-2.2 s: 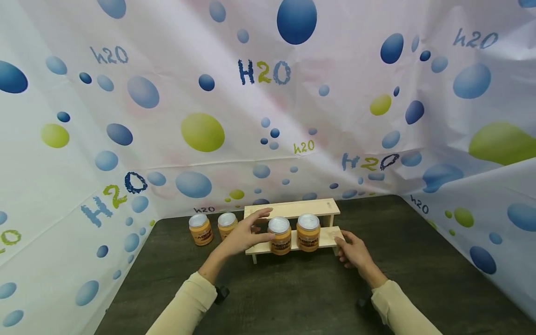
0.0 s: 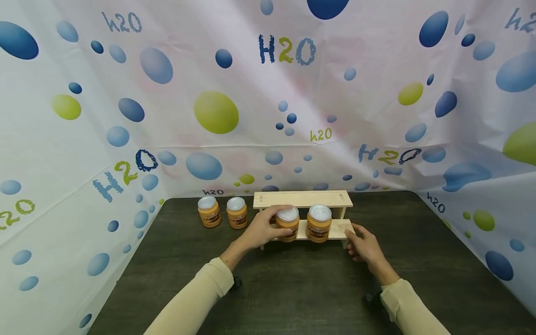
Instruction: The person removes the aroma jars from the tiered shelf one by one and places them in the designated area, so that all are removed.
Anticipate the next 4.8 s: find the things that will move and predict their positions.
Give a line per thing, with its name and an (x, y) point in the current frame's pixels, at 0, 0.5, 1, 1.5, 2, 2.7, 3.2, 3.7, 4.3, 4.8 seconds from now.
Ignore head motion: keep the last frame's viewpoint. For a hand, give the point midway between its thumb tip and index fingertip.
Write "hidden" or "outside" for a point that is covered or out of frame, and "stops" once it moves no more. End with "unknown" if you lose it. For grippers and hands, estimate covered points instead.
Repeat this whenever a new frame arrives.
orange aroma jar with white lid: (287, 224) (283, 222) (276, 218) (272, 216) (265, 215) (257, 214) (254, 214) (249, 216) (245, 216) (242, 218)
left hand: (292, 219) (287, 216) (281, 213) (276, 212) (268, 211) (260, 209) (257, 209) (252, 211) (247, 211) (245, 213)

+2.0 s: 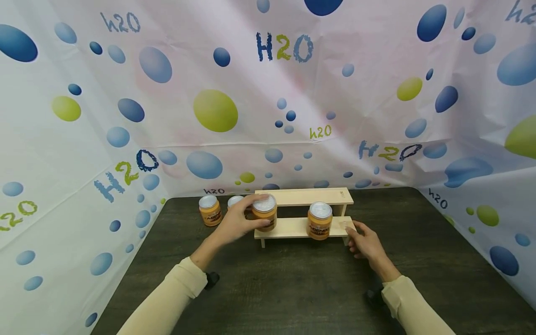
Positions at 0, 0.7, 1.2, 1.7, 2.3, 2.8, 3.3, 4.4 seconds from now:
orange aroma jar with white lid: (265, 213) (257, 212) (254, 212) (249, 214) (244, 214) (242, 216) (241, 219) (236, 227)
left hand: (268, 209) (260, 207) (257, 208) (252, 209) (247, 210) (245, 212) (243, 213) (239, 222)

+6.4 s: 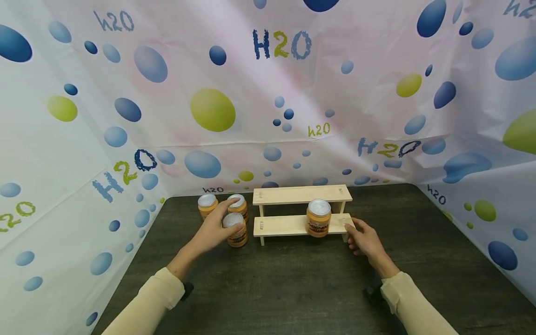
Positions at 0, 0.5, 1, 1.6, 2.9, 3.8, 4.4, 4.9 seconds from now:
orange aroma jar with white lid: (318, 219) (318, 219) (318, 219) (318, 220) (320, 221) (322, 220) (312, 216) (303, 212)
left hand: (242, 212) (287, 208) (311, 211) (322, 215) (325, 216) (328, 216) (317, 212) (308, 208)

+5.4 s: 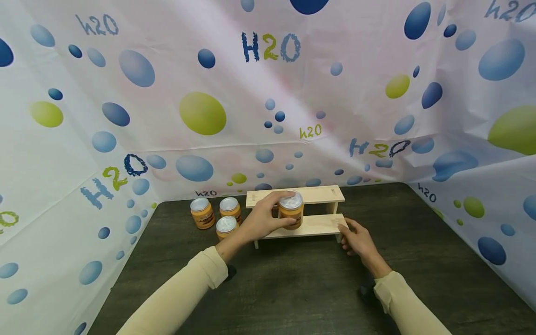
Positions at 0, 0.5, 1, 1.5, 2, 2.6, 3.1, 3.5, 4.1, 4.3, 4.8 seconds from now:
orange aroma jar with white lid: (291, 210) (287, 206) (283, 203) (276, 201) (272, 199) (260, 197) (250, 197) (245, 195) (236, 194) (233, 195) (225, 195)
left hand: (295, 208) (291, 203) (287, 201) (281, 197) (276, 195) (263, 192) (254, 192) (249, 191) (240, 190) (236, 191) (228, 192)

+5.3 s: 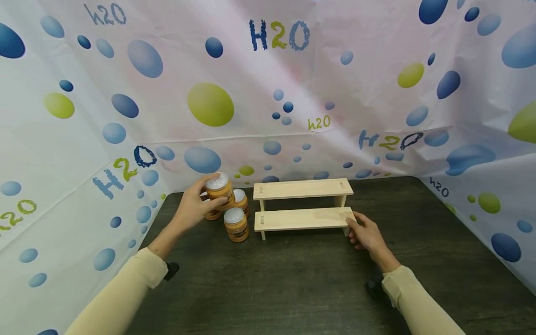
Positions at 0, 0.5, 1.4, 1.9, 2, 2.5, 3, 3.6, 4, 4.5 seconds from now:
orange aroma jar with white lid: (219, 192) (212, 196) (206, 209) (205, 217) (205, 218) (206, 222) (206, 224) (207, 226) (206, 226) (202, 230)
left hand: (222, 186) (214, 192) (207, 203) (207, 211) (207, 212) (210, 215) (207, 216) (207, 218) (205, 218) (184, 205)
right hand: (350, 216) (349, 216) (349, 215) (349, 216) (350, 216) (350, 215) (350, 215) (350, 215) (351, 216) (372, 208)

